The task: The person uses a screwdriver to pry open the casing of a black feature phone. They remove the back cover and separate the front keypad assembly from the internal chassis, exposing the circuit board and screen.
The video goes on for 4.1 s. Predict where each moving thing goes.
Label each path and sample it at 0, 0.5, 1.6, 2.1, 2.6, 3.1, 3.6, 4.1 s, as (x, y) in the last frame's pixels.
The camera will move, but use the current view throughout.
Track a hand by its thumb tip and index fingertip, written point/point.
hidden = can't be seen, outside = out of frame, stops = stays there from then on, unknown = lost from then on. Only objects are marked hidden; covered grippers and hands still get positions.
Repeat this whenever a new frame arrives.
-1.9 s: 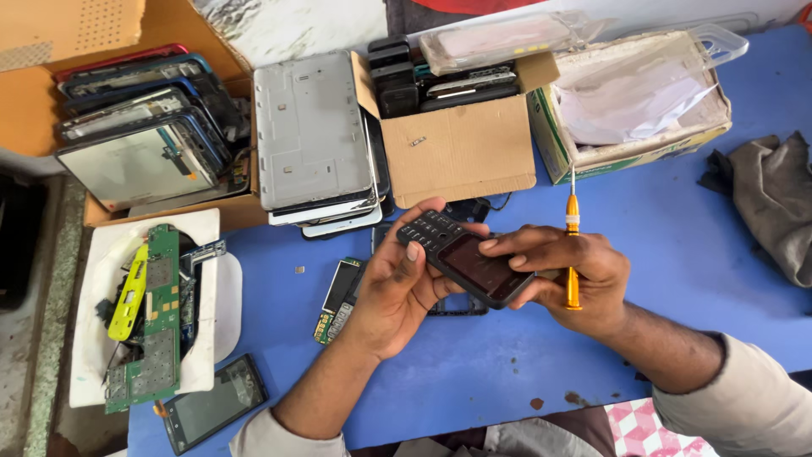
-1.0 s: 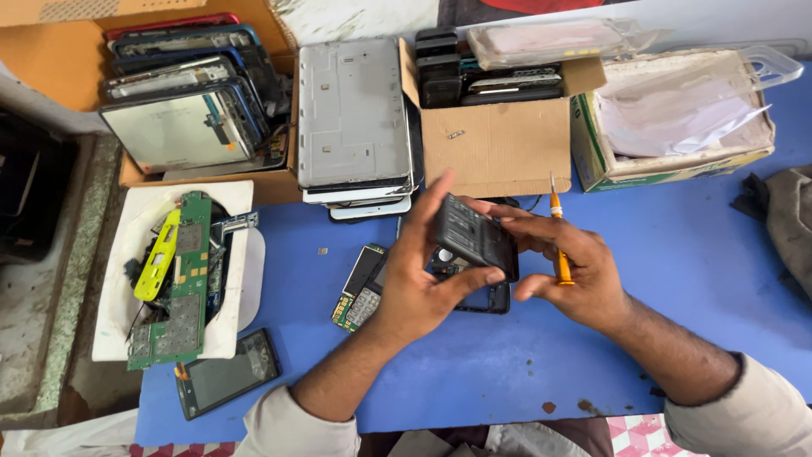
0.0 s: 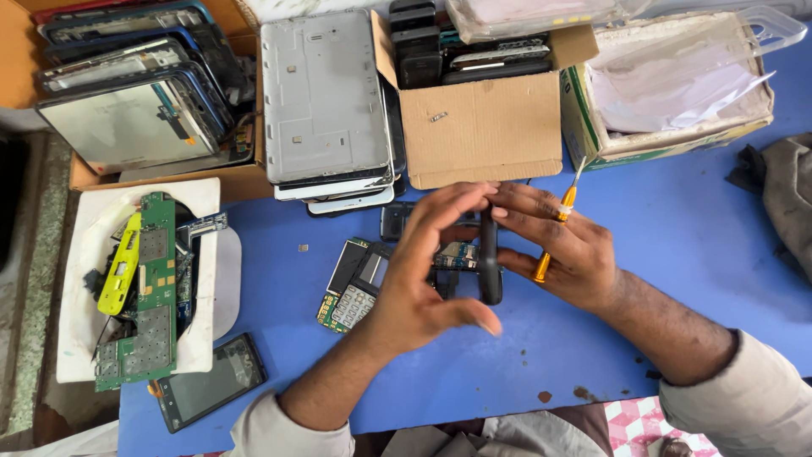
black feature phone: (488, 256) (480, 275) (426, 223) (430, 222) (427, 222) (429, 223) (411, 222) (412, 222)
orange precision screwdriver: (560, 221) (558, 250) (572, 272) (541, 307) (541, 316) (539, 316) (538, 298) (561, 305)
left hand: (503, 333)/(478, 199) (461, 234)/(471, 209) (419, 231)/(396, 151) (423, 223)/(404, 163) (407, 219)/(397, 162) (412, 218)/(396, 164) (424, 239)/(358, 183) (405, 230)/(364, 178)
right hand: (489, 261)/(500, 210) (487, 257)/(484, 236) (578, 285)/(540, 231) (510, 304)/(515, 281) (511, 306)/(510, 285) (503, 303)/(506, 281) (506, 275)/(510, 255) (528, 303)/(521, 269)

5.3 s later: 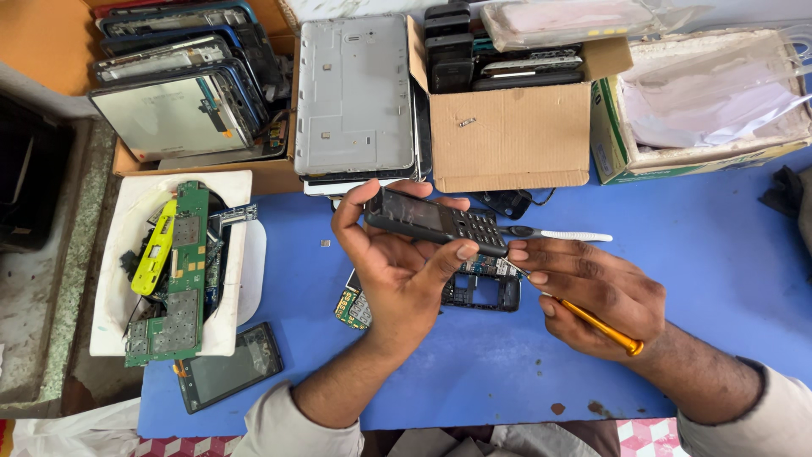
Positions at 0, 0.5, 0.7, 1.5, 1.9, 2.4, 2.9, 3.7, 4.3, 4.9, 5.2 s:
black feature phone: (435, 222) (435, 223) (435, 227) (484, 245) (494, 253) (491, 247) (493, 236) (494, 236) (493, 231) (489, 223) (493, 212)
orange precision screwdriver: (575, 307) (569, 305) (568, 305) (592, 303) (582, 295) (615, 257) (602, 260) (608, 265) (598, 264) (595, 266) (606, 252)
left hand: (468, 247)/(382, 183) (474, 248)/(382, 192) (477, 253)/(384, 198) (511, 269)/(472, 201) (519, 280)/(490, 210) (485, 274)/(471, 168) (465, 238)/(484, 191) (486, 259)/(480, 184) (490, 271)/(463, 179) (479, 270)/(461, 179) (485, 264)/(461, 172)
right hand: (538, 283)/(542, 273) (530, 284)/(536, 268) (530, 283)/(537, 271) (587, 308)/(573, 255) (560, 292)/(567, 254) (553, 333)/(556, 240) (515, 313)/(534, 256) (512, 311)/(530, 267) (508, 304)/(522, 268) (510, 296)/(523, 270) (514, 269)/(529, 247)

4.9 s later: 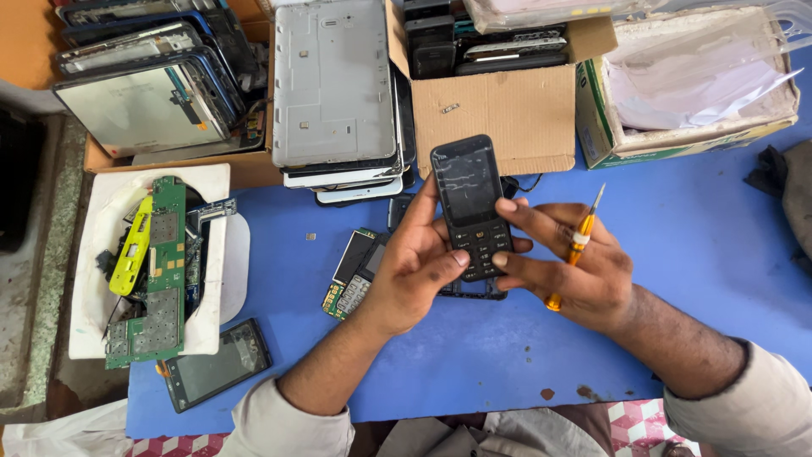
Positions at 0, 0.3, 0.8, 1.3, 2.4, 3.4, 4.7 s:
orange precision screwdriver: (577, 249) (588, 234) (596, 241) (575, 247) (580, 243) (578, 221) (560, 222)
left hand: (463, 256)/(442, 165) (468, 250)/(442, 157) (489, 276)/(449, 154) (491, 265)/(439, 154) (493, 261)/(436, 168) (439, 217)/(429, 189) (433, 212)/(448, 199)
right hand: (494, 282)/(506, 255) (498, 254)/(512, 231) (507, 290)/(530, 254) (504, 283)/(515, 253) (516, 266)/(518, 240) (535, 235)/(531, 208) (505, 245)/(515, 212)

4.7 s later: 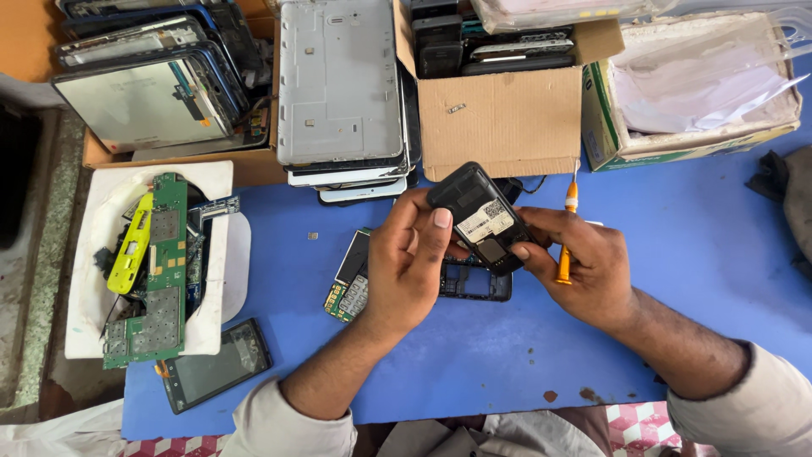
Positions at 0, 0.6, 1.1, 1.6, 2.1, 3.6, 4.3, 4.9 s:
black feature phone: (480, 218) (484, 218) (475, 228) (479, 233) (477, 241) (499, 234) (511, 242) (547, 195)
orange precision screwdriver: (568, 225) (578, 223) (571, 227) (577, 230) (581, 237) (617, 225) (578, 210) (604, 204)
left hand: (444, 213)/(457, 200) (451, 222)/(455, 193) (461, 224)/(453, 197) (463, 234)/(450, 211) (473, 251)/(457, 205) (483, 256)/(453, 161) (489, 254)/(452, 152) (504, 263)/(514, 232)
right hand: (513, 247)/(524, 214) (510, 243)/(530, 215) (508, 251)/(521, 226) (509, 251)/(523, 226) (500, 258)/(520, 237) (521, 255)/(541, 233) (532, 253)/(527, 181) (556, 206)/(568, 137)

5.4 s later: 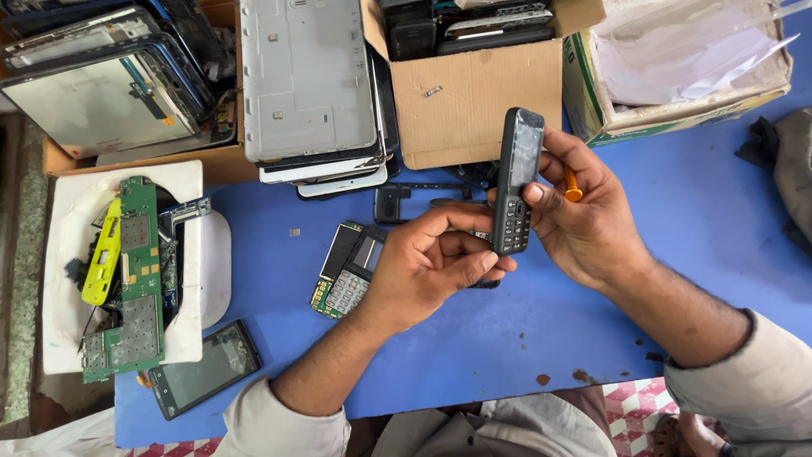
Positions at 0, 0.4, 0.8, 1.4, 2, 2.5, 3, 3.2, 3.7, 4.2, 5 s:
black feature phone: (518, 182) (518, 195) (521, 193) (519, 193) (519, 194) (524, 192) (521, 195) (520, 196) (509, 222) (501, 224) (508, 217)
orange precision screwdriver: (571, 182) (569, 188) (572, 188) (573, 188) (575, 190) (582, 189) (590, 170) (597, 161) (545, 177) (547, 173) (574, 161)
left hand: (488, 257)/(494, 227) (496, 267)/(501, 242) (499, 276)/(502, 245) (493, 275)/(497, 246) (493, 275)/(493, 246) (502, 273)/(486, 196) (512, 282)/(513, 229) (506, 279)/(498, 232) (481, 271)/(481, 239) (479, 273)/(481, 236) (471, 263)/(477, 225)
right hand: (532, 187)/(530, 130) (535, 198)/(533, 135) (540, 199)/(534, 136) (536, 200)/(536, 135) (535, 203)/(534, 133) (541, 193)/(543, 128) (567, 224)/(558, 126) (557, 223)/(558, 121) (528, 215)/(501, 156) (520, 218)/(499, 157) (517, 212)/(521, 142)

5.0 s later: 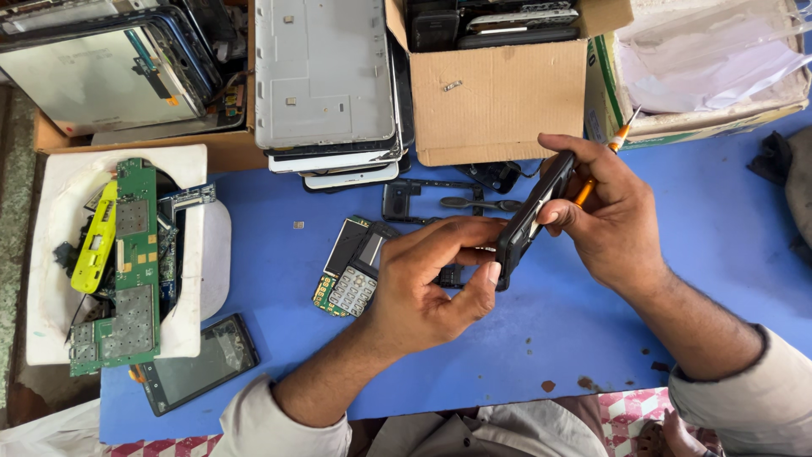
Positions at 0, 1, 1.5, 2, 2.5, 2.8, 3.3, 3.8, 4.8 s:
black feature phone: (533, 218) (540, 205) (551, 215) (543, 215) (542, 245) (525, 248) (503, 242) (503, 243) (493, 233)
orange precision screwdriver: (603, 164) (614, 164) (604, 157) (590, 158) (562, 191) (554, 198) (530, 213) (529, 218) (556, 222)
left hand: (496, 265)/(503, 226) (491, 252)/(499, 222) (508, 285)/(531, 229) (509, 286)/(525, 228) (526, 309)/(523, 225) (522, 302)/(500, 203) (494, 267)/(464, 184) (481, 249)/(457, 180) (464, 248)/(461, 178)
right hand: (541, 214)/(546, 141) (544, 207)/(565, 141) (561, 224)/(559, 157) (560, 219)/(548, 156) (557, 229)/(513, 183) (549, 240)/(511, 204) (530, 244)/(521, 269) (529, 245)/(533, 278) (518, 257)/(532, 253)

